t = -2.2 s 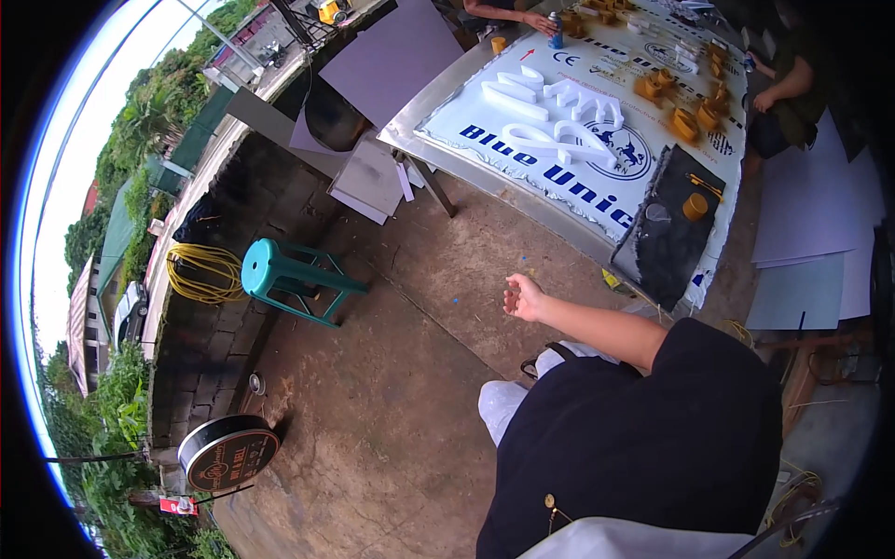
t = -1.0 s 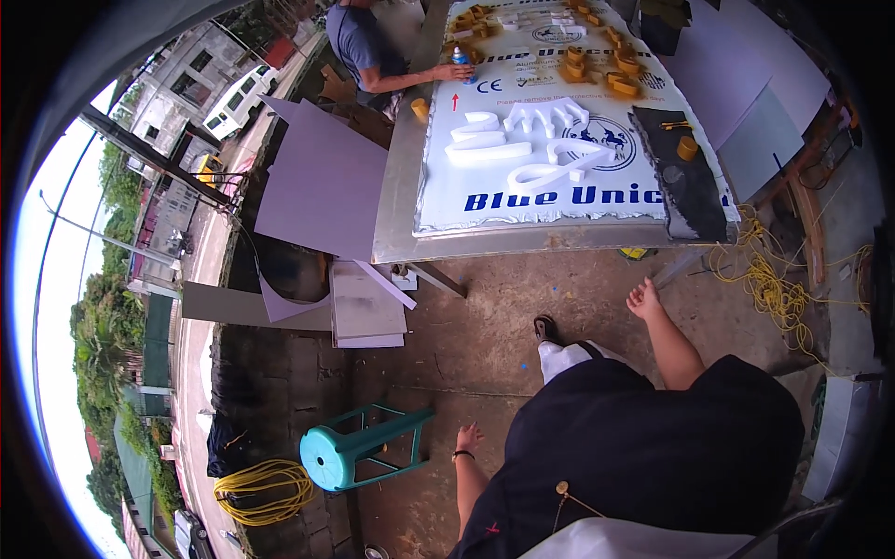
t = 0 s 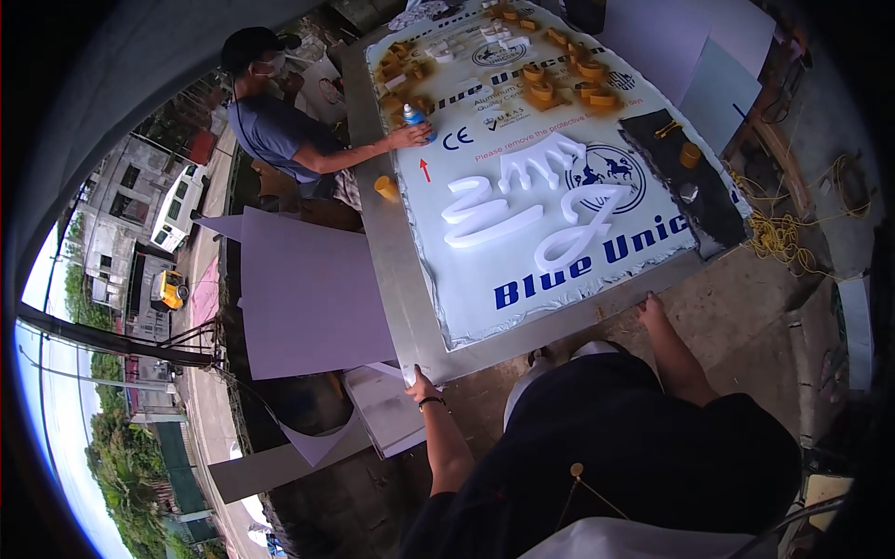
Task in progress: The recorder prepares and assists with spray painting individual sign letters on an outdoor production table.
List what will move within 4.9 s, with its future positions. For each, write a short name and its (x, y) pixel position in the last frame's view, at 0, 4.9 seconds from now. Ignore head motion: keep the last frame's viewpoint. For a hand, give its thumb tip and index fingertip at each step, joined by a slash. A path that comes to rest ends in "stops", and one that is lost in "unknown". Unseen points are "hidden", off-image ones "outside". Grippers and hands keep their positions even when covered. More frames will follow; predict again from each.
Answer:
right hand: (652, 289)/(644, 294) (446, 126)/(445, 96)

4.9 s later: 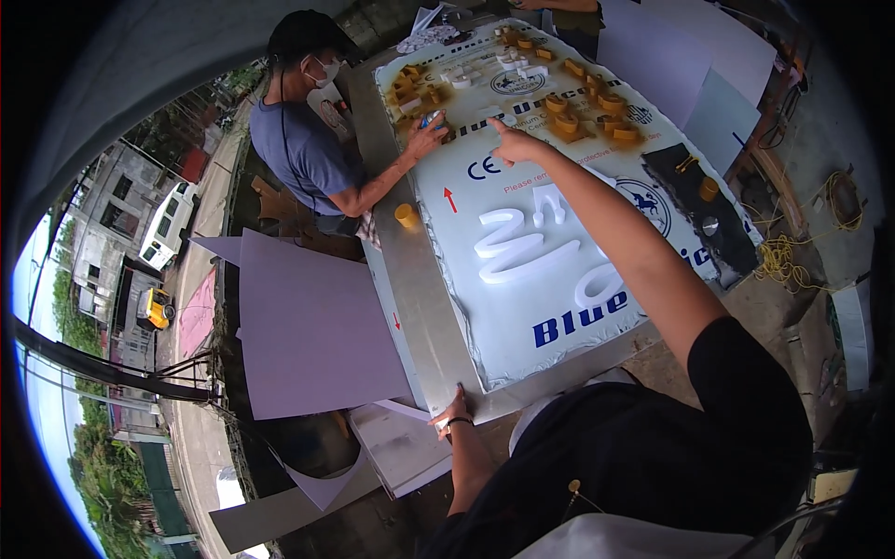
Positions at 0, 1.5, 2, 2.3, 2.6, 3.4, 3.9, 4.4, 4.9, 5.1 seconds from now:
right hand: (497, 154)/(494, 121) (657, 331)/(657, 346) stops

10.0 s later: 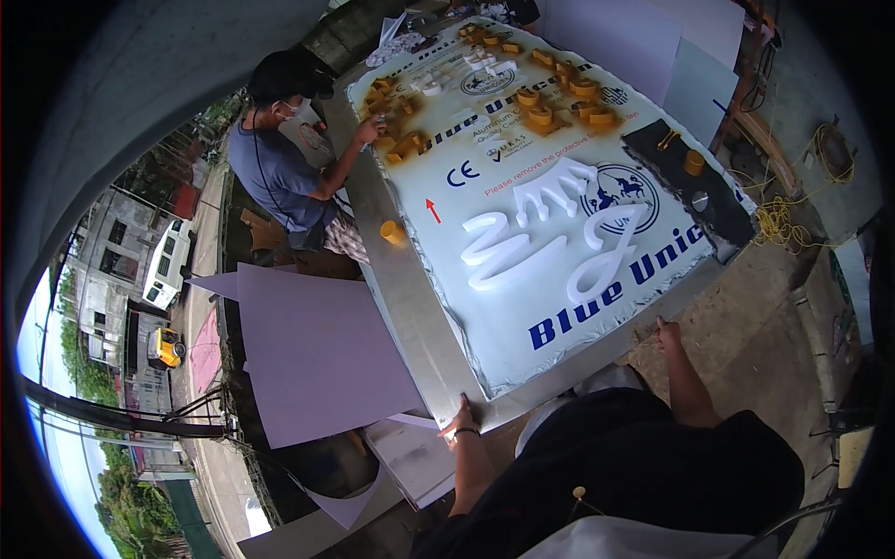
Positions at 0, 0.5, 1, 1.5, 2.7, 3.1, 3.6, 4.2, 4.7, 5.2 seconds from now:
right hand: (659, 316)/(659, 333) (659, 316)/(658, 333) (658, 315)/(659, 333) (659, 316)/(658, 333) (762, 407)/(754, 416) (752, 439)/(743, 447) (766, 380)/(759, 386) (767, 273)/(762, 282) (747, 239)/(746, 251) (748, 236)/(749, 247)

